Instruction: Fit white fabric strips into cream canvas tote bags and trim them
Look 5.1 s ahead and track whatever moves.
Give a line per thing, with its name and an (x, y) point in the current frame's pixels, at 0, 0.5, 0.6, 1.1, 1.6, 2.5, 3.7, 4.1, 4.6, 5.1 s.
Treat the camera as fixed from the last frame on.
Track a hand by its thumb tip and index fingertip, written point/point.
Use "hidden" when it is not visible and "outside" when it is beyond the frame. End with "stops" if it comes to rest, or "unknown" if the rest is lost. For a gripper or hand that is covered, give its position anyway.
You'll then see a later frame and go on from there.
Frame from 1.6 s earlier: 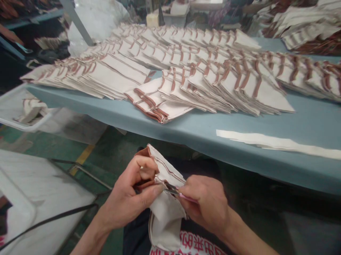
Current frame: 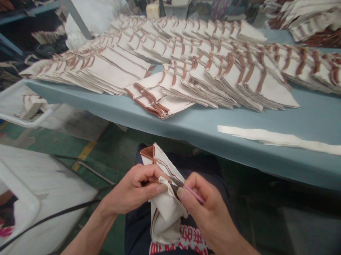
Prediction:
cream canvas tote bag with brown trim: (166, 194) (167, 194) (167, 194) (167, 193) (169, 194) (183, 190) (178, 190) (181, 191) stops
pink-handled thread snips: (185, 188) (187, 189) (187, 188) (183, 182) (188, 189) (205, 211) (202, 218) (203, 220) (202, 218) (200, 222)
left hand: (170, 187)/(163, 193) (169, 185)/(163, 189) (170, 185)/(164, 189) (171, 182)/(163, 187) (169, 189)/(172, 197) (183, 198)/(191, 206) (173, 205)/(186, 208) (182, 214)/(195, 215) (180, 212)/(193, 219) (189, 216)/(195, 225)
right hand: (176, 189)/(186, 203) (178, 190)/(186, 203) (177, 190)/(185, 202) (176, 183)/(182, 193) (184, 193)/(195, 209) (214, 205)/(209, 218) (199, 209)/(204, 222) (200, 220)/(207, 229) (197, 229)/(216, 240) (197, 224)/(206, 228)

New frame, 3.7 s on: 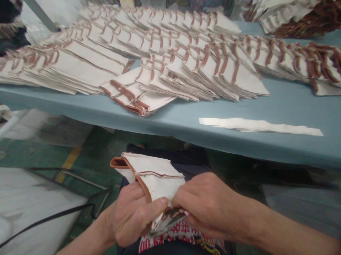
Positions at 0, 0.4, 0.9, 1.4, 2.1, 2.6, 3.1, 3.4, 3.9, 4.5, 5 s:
cream canvas tote bag with brown trim: (159, 188) (161, 189) (160, 190) (160, 190) (161, 193) (165, 191) (161, 185) (159, 163) (152, 172) (151, 169) (151, 168)
pink-handled thread snips: (181, 212) (183, 213) (181, 212) (181, 216) (180, 223) (186, 214) (225, 154) (188, 171) (173, 197) (171, 190) (170, 191)
left hand: (155, 204)/(168, 205) (161, 211)/(172, 211) (159, 210)/(170, 215) (166, 214)/(171, 221) (169, 219)/(171, 225) (165, 204)/(167, 218) (158, 180)/(157, 185) (156, 178)/(163, 179) (136, 187)/(154, 184) (141, 185)/(156, 180) (141, 185)/(155, 180)
right hand: (178, 204)/(184, 215) (181, 214)/(187, 222) (177, 224)/(194, 231) (178, 219)/(187, 220) (179, 206)/(185, 220) (185, 207)/(196, 221) (218, 160)/(221, 180) (182, 177)/(188, 192) (170, 197)/(174, 207) (171, 194)/(173, 204) (169, 192)/(172, 203)

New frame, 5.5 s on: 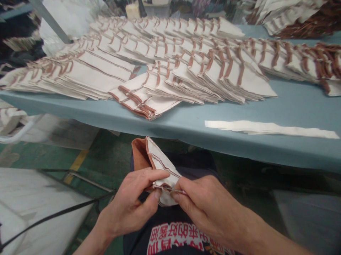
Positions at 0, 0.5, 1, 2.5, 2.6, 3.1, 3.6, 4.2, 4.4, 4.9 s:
cream canvas tote bag with brown trim: (161, 169) (161, 172) (161, 177) (161, 192) (161, 193) (161, 194) (161, 196) (162, 194) (163, 198) (163, 199)
pink-handled thread snips: (178, 191) (173, 185) (170, 183) (171, 186) (171, 188) (170, 185) (169, 185) (169, 185) (170, 189) (172, 180)
left hand: (152, 186)/(167, 177) (150, 178)/(151, 178) (151, 180)/(152, 190) (144, 173)/(148, 185) (144, 173)/(148, 183) (145, 171)/(149, 182) (145, 172)/(149, 183) (153, 179)/(153, 187) (157, 184)/(155, 191) (158, 179)/(153, 190)
right hand: (177, 193)/(180, 204) (173, 182)/(176, 197) (172, 178)/(175, 193) (177, 176)/(171, 187) (176, 176)/(172, 189) (176, 176)/(173, 190) (172, 176)/(170, 188) (169, 178)/(168, 187) (169, 181)/(168, 190) (166, 179)/(168, 185)

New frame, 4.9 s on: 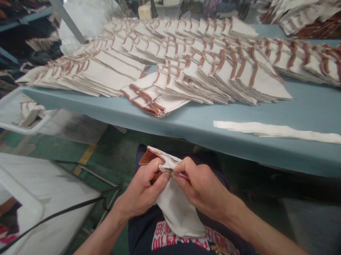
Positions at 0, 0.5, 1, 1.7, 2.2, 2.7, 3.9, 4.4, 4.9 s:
cream canvas tote bag with brown trim: (172, 192) (171, 187) (168, 194) (168, 196) (173, 199) (169, 185) (167, 191) stops
pink-handled thread snips: (180, 175) (182, 173) (185, 184) (183, 179) (196, 194) (257, 153) (182, 189) (179, 187) (177, 181)
left hand: (167, 173)/(161, 183) (166, 174)/(169, 168) (168, 183)/(167, 193) (175, 184)/(166, 191) (173, 196)/(165, 203) (167, 183)/(171, 187) (157, 185)/(161, 185) (159, 182)/(160, 183) (161, 178)/(160, 173)
right hand: (175, 174)/(176, 180) (174, 177)/(181, 182) (179, 188)/(185, 193) (176, 183)/(186, 189) (188, 197)/(196, 205) (235, 153)/(234, 163) (177, 190)/(180, 196) (175, 189)/(179, 196) (172, 183)/(176, 190)

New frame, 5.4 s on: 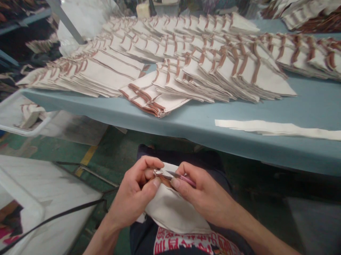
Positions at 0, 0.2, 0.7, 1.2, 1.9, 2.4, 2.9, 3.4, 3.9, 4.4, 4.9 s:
cream canvas tote bag with brown trim: (168, 197) (169, 197) (169, 197) (170, 194) (169, 188) (168, 189) (168, 189) (169, 192) (167, 191) (171, 193) (169, 184)
pink-handled thread snips: (181, 178) (183, 178) (180, 179) (180, 180) (185, 178) (185, 190) (186, 191) (185, 186) (185, 187) (186, 178) (188, 175)
left hand: (163, 177)/(158, 170) (163, 176)/(159, 169) (166, 175)/(163, 167) (167, 177)/(164, 167) (165, 176)/(169, 168) (162, 185)/(170, 184) (162, 185)/(170, 189) (170, 187)/(174, 193) (172, 186)/(169, 199) (190, 203)/(185, 220) (165, 189)/(171, 175)
right hand: (173, 181)/(181, 189) (174, 180)/(183, 190) (176, 181)/(182, 189) (177, 182)/(180, 189) (177, 178)/(180, 184) (179, 187)/(180, 193) (179, 191)/(181, 196) (177, 187)/(182, 195) (172, 189)/(181, 196) (185, 168)/(193, 182) (175, 181)/(182, 186)

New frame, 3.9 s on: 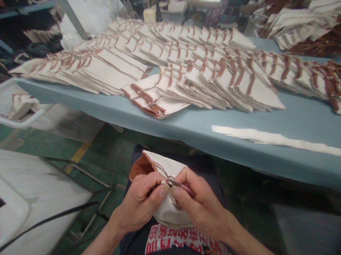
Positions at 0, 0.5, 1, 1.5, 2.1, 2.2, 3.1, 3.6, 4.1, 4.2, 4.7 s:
cream canvas tote bag with brown trim: (164, 189) (168, 191) (166, 183) (166, 175) (166, 181) (165, 182) (169, 186) (176, 192) (166, 169) (168, 176) (174, 189)
pink-handled thread snips: (181, 186) (184, 177) (185, 175) (180, 160) (180, 161) (178, 160) (182, 158) (180, 148) (179, 150) (178, 150) (176, 148)
left hand: (169, 185)/(165, 197) (185, 202)/(179, 218) (162, 188)/(169, 174) (156, 166)/(163, 159) (162, 158)/(161, 154) (160, 158)/(160, 153) (165, 164)/(173, 153) (168, 159)/(162, 158) (168, 156)/(167, 171) (166, 154)/(167, 169) (169, 158)/(165, 167)
right hand: (169, 188)/(177, 195) (184, 167)/(190, 181) (172, 181)/(178, 185) (164, 167)/(174, 169) (166, 162)/(172, 170) (165, 162)/(171, 171) (177, 161)/(174, 166) (166, 155)/(178, 163) (171, 154)/(176, 162) (170, 153)/(175, 160) (162, 155)/(172, 156)

